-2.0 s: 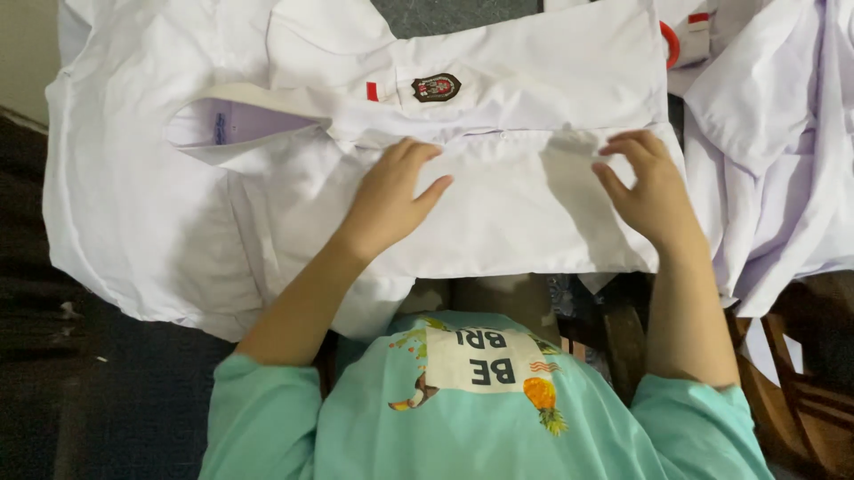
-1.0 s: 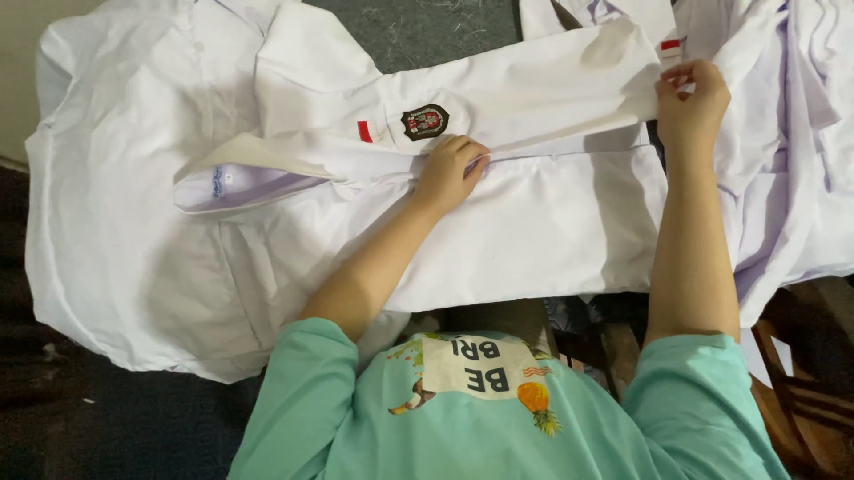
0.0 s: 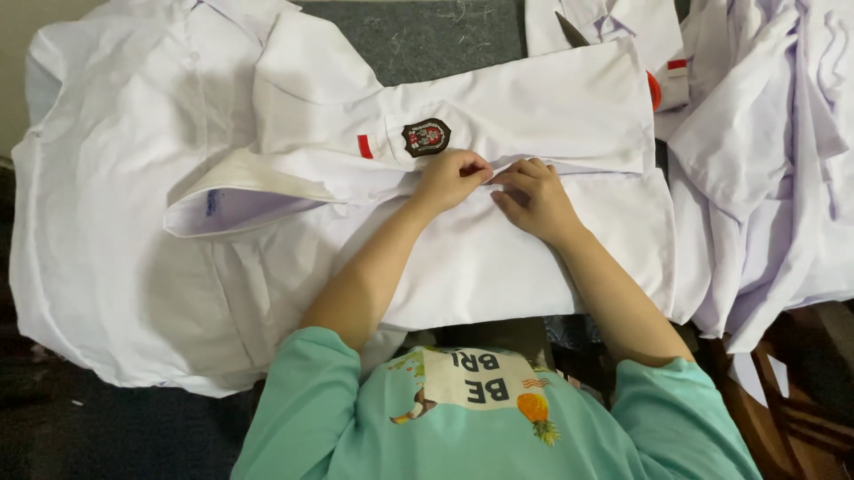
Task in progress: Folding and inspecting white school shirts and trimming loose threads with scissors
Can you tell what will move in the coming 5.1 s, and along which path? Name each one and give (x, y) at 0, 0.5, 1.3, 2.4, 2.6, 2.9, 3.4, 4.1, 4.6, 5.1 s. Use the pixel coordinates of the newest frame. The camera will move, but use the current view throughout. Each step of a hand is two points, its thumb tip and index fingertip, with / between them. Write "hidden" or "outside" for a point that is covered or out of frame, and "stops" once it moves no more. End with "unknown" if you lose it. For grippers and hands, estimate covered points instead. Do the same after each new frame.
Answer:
left hand: (490, 174)/(492, 170) (492, 175)/(494, 169) (495, 179)/(496, 173) (495, 193)/(496, 180) (494, 195)/(495, 186) (489, 188)/(495, 175) (492, 187)/(496, 178) (491, 183)/(495, 176) (493, 183)/(496, 171) (487, 164)/(492, 165)
right hand: (494, 199)/(494, 187) (496, 194)/(496, 182) (496, 188)/(501, 185) (497, 190)/(506, 191) (494, 189)/(504, 192) (496, 188)/(504, 187) (497, 187)/(501, 178) (502, 184)/(506, 184) (497, 185)/(510, 175) (495, 187)/(502, 180)

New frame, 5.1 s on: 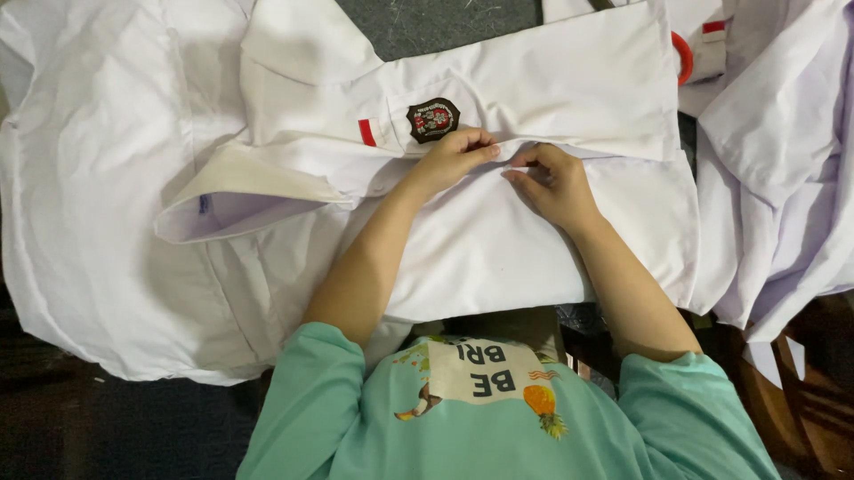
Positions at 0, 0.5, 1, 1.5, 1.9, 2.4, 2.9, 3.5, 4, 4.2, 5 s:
left hand: (496, 150)/(502, 149) (505, 160)/(507, 157) (504, 159)/(508, 152) (511, 171)/(512, 159) (507, 176)/(505, 157) (507, 185)/(506, 173) (509, 174)/(506, 152) (507, 171)/(508, 154) (505, 168)/(506, 158) (509, 179)/(510, 148) (513, 167)/(506, 132)
right hand: (505, 176)/(512, 167) (508, 173)/(513, 167) (510, 171)/(513, 167) (507, 165)/(522, 152) (510, 167)/(518, 170) (513, 167)/(521, 175) (515, 165)/(518, 170) (513, 163)/(510, 162) (508, 162)/(512, 159) (516, 165)/(542, 150) (641, 157)/(662, 130)

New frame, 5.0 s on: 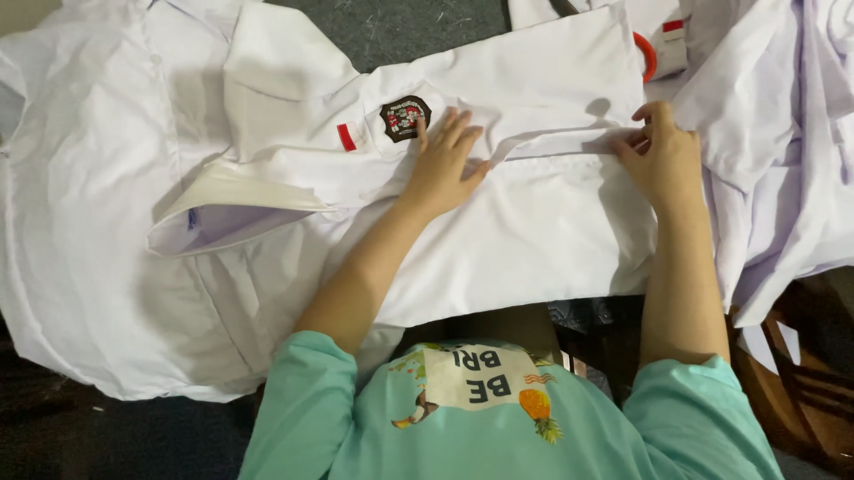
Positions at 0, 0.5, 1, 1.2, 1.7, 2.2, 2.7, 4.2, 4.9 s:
left hand: (492, 166)/(483, 133) (530, 183)/(536, 150) (548, 152)/(548, 147) (551, 154)/(548, 147) (550, 155)/(546, 149) (552, 153)/(550, 150) (551, 151)/(551, 147) (548, 158)/(546, 157) (543, 166)/(546, 160)
right hand: (616, 149)/(633, 122) (651, 135)/(649, 106) (558, 170)/(559, 161) (555, 174)/(555, 162) (554, 169)/(556, 161) (553, 163)/(558, 159) (554, 158)/(556, 156) (560, 150)/(563, 153) (559, 162)/(562, 160)

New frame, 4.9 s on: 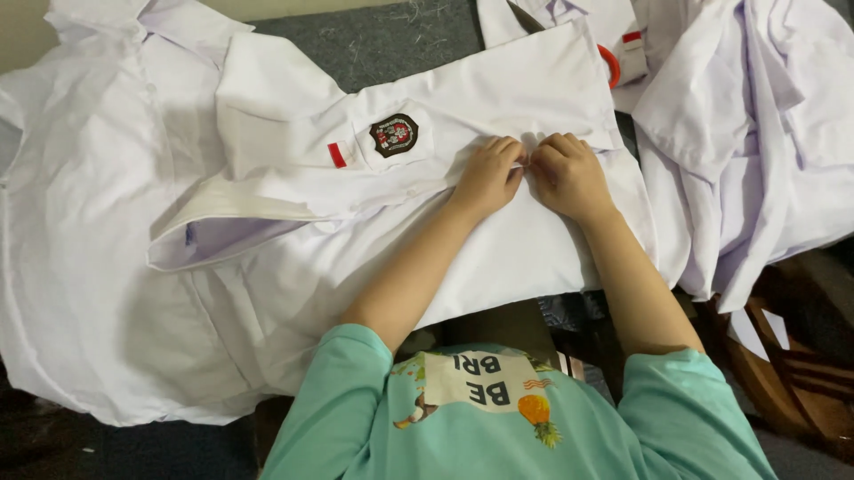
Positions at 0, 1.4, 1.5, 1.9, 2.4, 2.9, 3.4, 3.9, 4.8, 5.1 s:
white school shirt with crest pocket: (407, 193) (411, 185) (408, 205) (404, 196) (405, 187) (401, 195) (403, 194) (403, 198) (402, 172) (394, 172)
left hand: (520, 171)/(522, 165) (256, 242)/(135, 250) (258, 229)/(181, 222) (158, 232)/(149, 220) (240, 275)/(233, 246) (292, 200)/(264, 175) (274, 197)/(253, 186) (243, 69)/(192, 73) (211, 20)/outside (265, 52)/(247, 33)
right hand: (534, 165)/(536, 164) (624, 159)/(645, 151) (625, 163)/(647, 156) (628, 171)/(641, 172) (617, 135)/(625, 131) (646, 89)/(646, 95) (616, 127)/(623, 124) (594, 51)/(607, 44) outside/(606, 0) (587, 35)/(596, 22)

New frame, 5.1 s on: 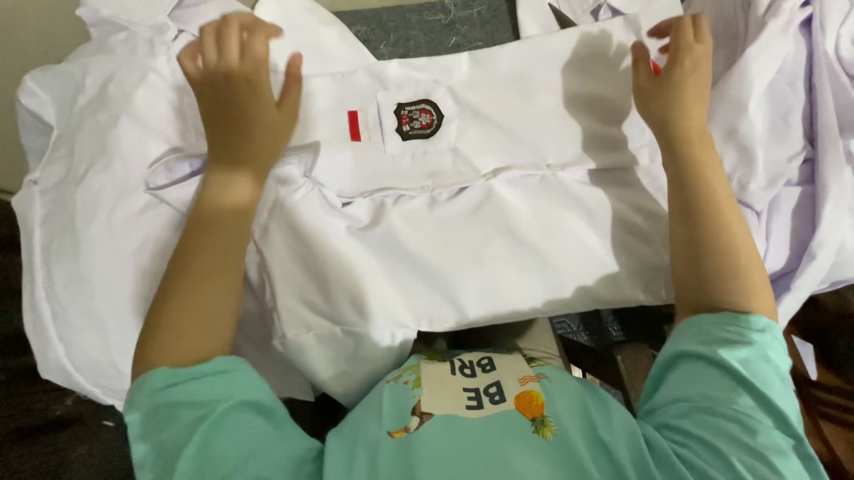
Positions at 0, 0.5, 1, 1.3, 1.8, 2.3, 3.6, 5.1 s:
left hand: (300, 61)/(283, 42) (362, 203)/(362, 174) (363, 210)/(351, 176) (475, 199)/(482, 159) (495, 198)/(503, 174) (500, 182)/(501, 171) (485, 182)/(486, 181) (520, 221)/(528, 179)
right hand: (639, 50)/(650, 36) (602, 173)/(578, 150) (615, 171)/(597, 149) (525, 187)/(510, 163) (529, 188)/(521, 170) (519, 182)/(530, 148) (513, 200)/(502, 189) (639, 144)/(662, 149)

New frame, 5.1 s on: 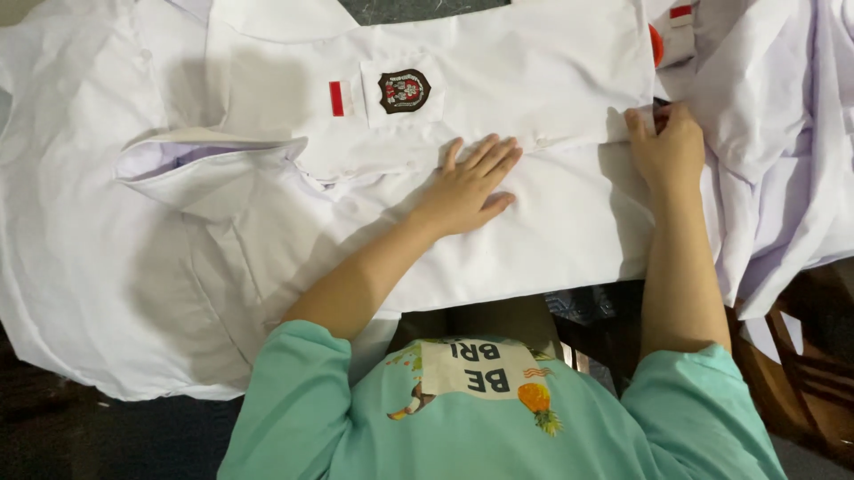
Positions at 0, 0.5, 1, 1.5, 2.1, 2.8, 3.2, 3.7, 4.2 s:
white school shirt with crest pocket: (411, 159) (410, 162) (404, 163) (409, 162) (412, 163) (414, 162) (424, 153) (414, 164) (429, 156)
left hand: (510, 193)/(519, 149) (515, 196)/(517, 156) (571, 147)/(579, 125) (579, 159)/(597, 136) (464, 194)/(437, 143) (341, 209)/(317, 171) (284, 231)/(283, 212) (225, 196)/(194, 217) (221, 209)/(123, 199)
right hand: (635, 112)/(659, 118) (646, 101)/(661, 104) (642, 121)/(652, 121) (652, 120)/(660, 115) (634, 119)/(648, 125) (655, 142)/(673, 166) (665, 144)/(681, 160) (649, 119)/(671, 138) (663, 132)/(685, 134)

